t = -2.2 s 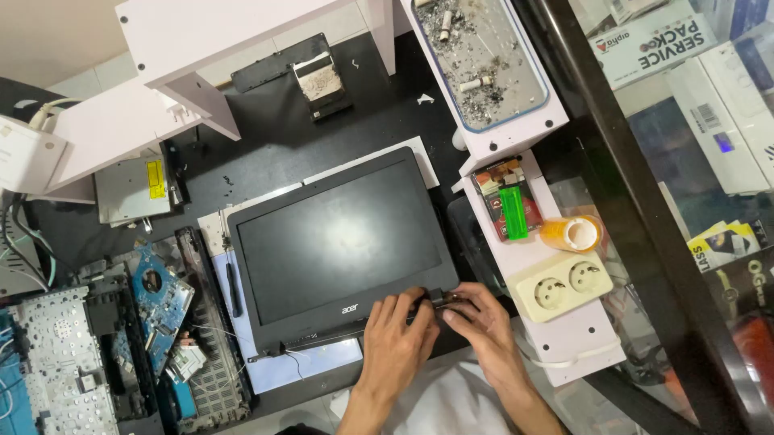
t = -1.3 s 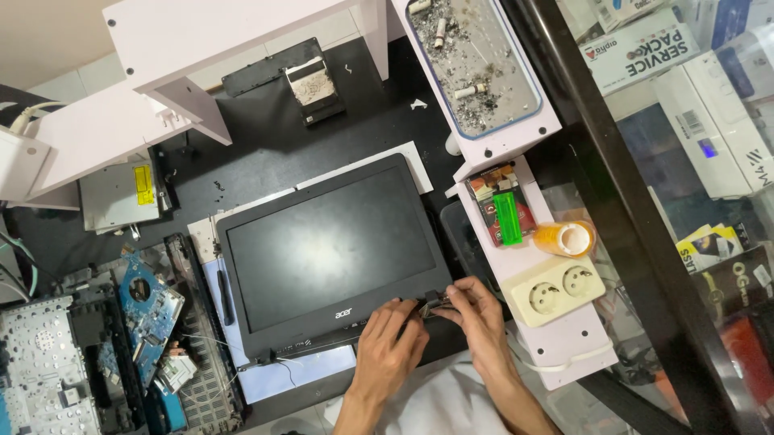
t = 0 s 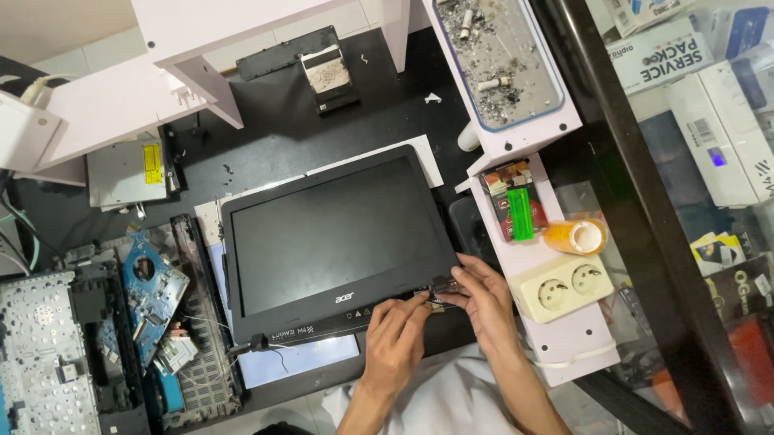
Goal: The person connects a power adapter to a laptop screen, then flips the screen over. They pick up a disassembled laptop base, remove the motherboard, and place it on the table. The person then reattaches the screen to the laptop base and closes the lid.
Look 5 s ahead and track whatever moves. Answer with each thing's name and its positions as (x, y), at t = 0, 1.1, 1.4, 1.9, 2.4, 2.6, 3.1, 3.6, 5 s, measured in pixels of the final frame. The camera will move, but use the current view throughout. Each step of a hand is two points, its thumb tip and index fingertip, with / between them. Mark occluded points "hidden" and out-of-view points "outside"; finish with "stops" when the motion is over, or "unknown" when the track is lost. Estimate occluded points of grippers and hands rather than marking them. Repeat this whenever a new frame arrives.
black Acer laptop screen assembly: (339, 245) (331, 245) (328, 247) (329, 242) (323, 246) (322, 247) (321, 247) (321, 243) (324, 237)
left hand: (421, 317)/(425, 306) (421, 317)/(421, 312) (424, 319)/(423, 315) (413, 308)/(411, 304) (416, 325)/(417, 315) (408, 317)/(408, 312) (424, 318)/(412, 302) (412, 310)/(411, 299) (427, 285)/(426, 277)

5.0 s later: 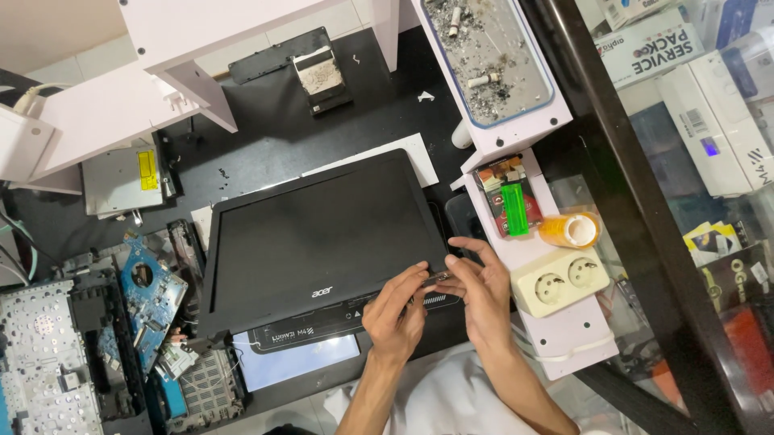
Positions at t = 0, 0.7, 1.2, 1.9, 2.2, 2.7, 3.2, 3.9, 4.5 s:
left hand: (421, 281)/(420, 272) (425, 274)/(422, 264) (419, 268)/(417, 259) (417, 267)/(408, 255) (393, 272)/(403, 253) (394, 268)/(403, 249) (397, 268)/(401, 249) (377, 307)/(374, 309) (358, 266)/(369, 272)
right hand: (451, 259)/(452, 242) (448, 248)/(445, 217) (446, 247)/(439, 217) (443, 249)/(425, 243) (436, 269)/(419, 247) (420, 266)/(420, 252) (414, 266)/(417, 255) (416, 272)/(418, 262) (434, 290)/(436, 251)

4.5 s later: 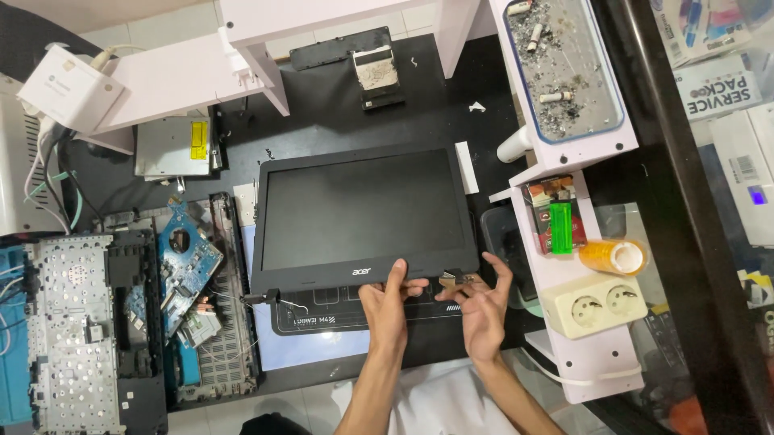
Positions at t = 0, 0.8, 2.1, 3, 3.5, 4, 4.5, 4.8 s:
left hand: (399, 261)/(408, 269) (351, 271)/(362, 282) (265, 315)/(237, 287) (260, 323)/(259, 301) (257, 312)/(252, 295) (254, 312)/(249, 291) (252, 311)/(249, 296) (249, 303)/(247, 290)
right hand: (479, 293)/(484, 256) (458, 264)/(454, 271) (470, 262)/(466, 260) (499, 240)/(492, 246) (503, 235)/(495, 240) (504, 230)/(496, 239) (515, 230)/(491, 236) (426, 296)/(418, 299)

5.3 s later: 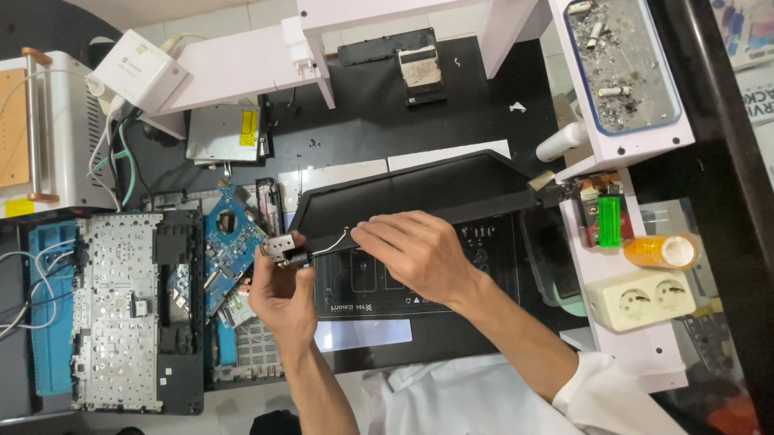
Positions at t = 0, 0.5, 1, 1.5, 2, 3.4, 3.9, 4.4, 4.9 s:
black Acer laptop screen assembly: (409, 202) (410, 201) (411, 197) (409, 194) (412, 196) (410, 199) (407, 202) (410, 211) (416, 231)
left hand: (312, 264)/(288, 240) (307, 254)/(294, 243) (301, 246)/(299, 238) (306, 247)/(302, 244) (310, 249)/(304, 238) (306, 255)/(265, 251) (291, 253)/(283, 250) (247, 264)/(281, 252) (317, 288)/(323, 288)
right hand: (373, 244)/(360, 232) (369, 236)/(357, 223) (367, 236)/(358, 223) (368, 237)/(357, 225) (368, 237)/(355, 226) (367, 237)/(355, 229) (367, 245)/(357, 232) (377, 261)/(361, 252) (388, 306)/(377, 295)

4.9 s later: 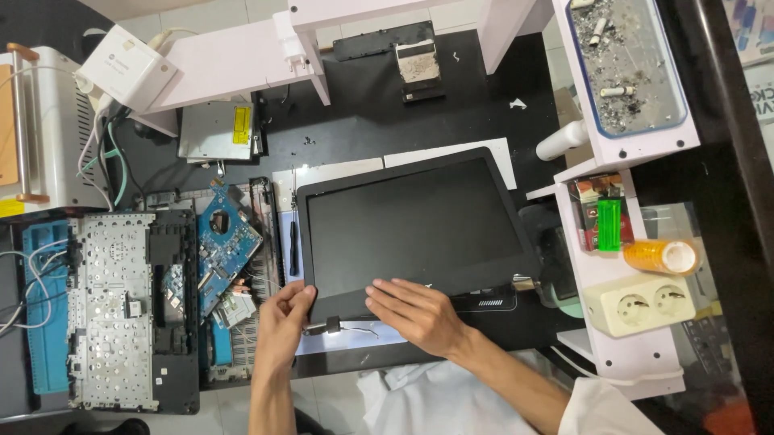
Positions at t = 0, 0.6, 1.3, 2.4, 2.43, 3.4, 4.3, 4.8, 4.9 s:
black Acer laptop screen assembly: (414, 233) (400, 240) (388, 243) (404, 261) (405, 262) (412, 267) (432, 265) (440, 262) (440, 262)
left hand: (312, 290)/(319, 289) (309, 298)/(313, 296) (284, 297)/(296, 287) (248, 270)/(266, 268) (247, 272)/(265, 270) (222, 298)/(245, 275) (320, 273)/(314, 262) (345, 272)/(342, 262) (348, 271)/(347, 258)
right hand: (383, 310)/(372, 300) (498, 263)/(517, 229) (510, 242)/(506, 238) (554, 226)/(538, 225) (557, 226)/(542, 221) (593, 235)/(568, 226) (599, 237)/(572, 233) stops

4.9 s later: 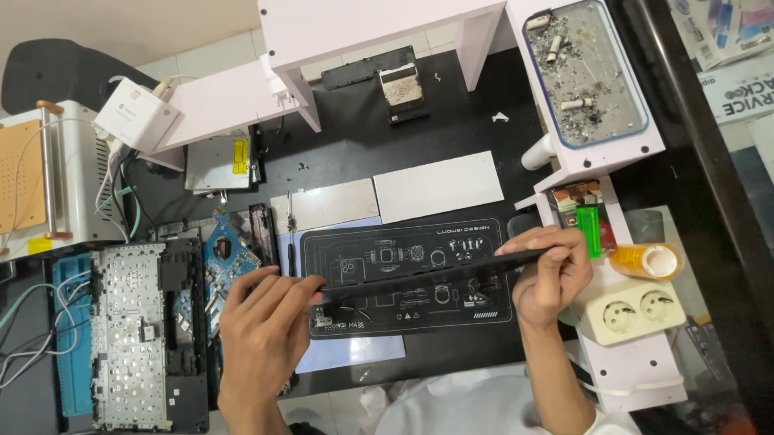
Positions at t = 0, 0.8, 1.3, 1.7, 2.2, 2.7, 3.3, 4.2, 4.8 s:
black Acer laptop screen assembly: (405, 279) (403, 278) (401, 284) (401, 281) (401, 289) (402, 290) (404, 286) (395, 249) (403, 314)
left hand: (318, 291)/(316, 279) (463, 269)/(450, 258) (491, 272)/(480, 256) (414, 285)/(401, 274) (492, 277)/(472, 270) (395, 295)/(378, 291) (243, 321)/(252, 304) (287, 284)/(299, 288) (302, 345)/(302, 339)
right hand: (558, 247)/(537, 244) (559, 250)/(534, 247) (554, 259)/(525, 254) (555, 258)/(525, 254) (556, 261)/(536, 257) (561, 262)/(540, 257) (559, 254)/(532, 252) (514, 240)/(507, 240) (512, 300)/(509, 303)

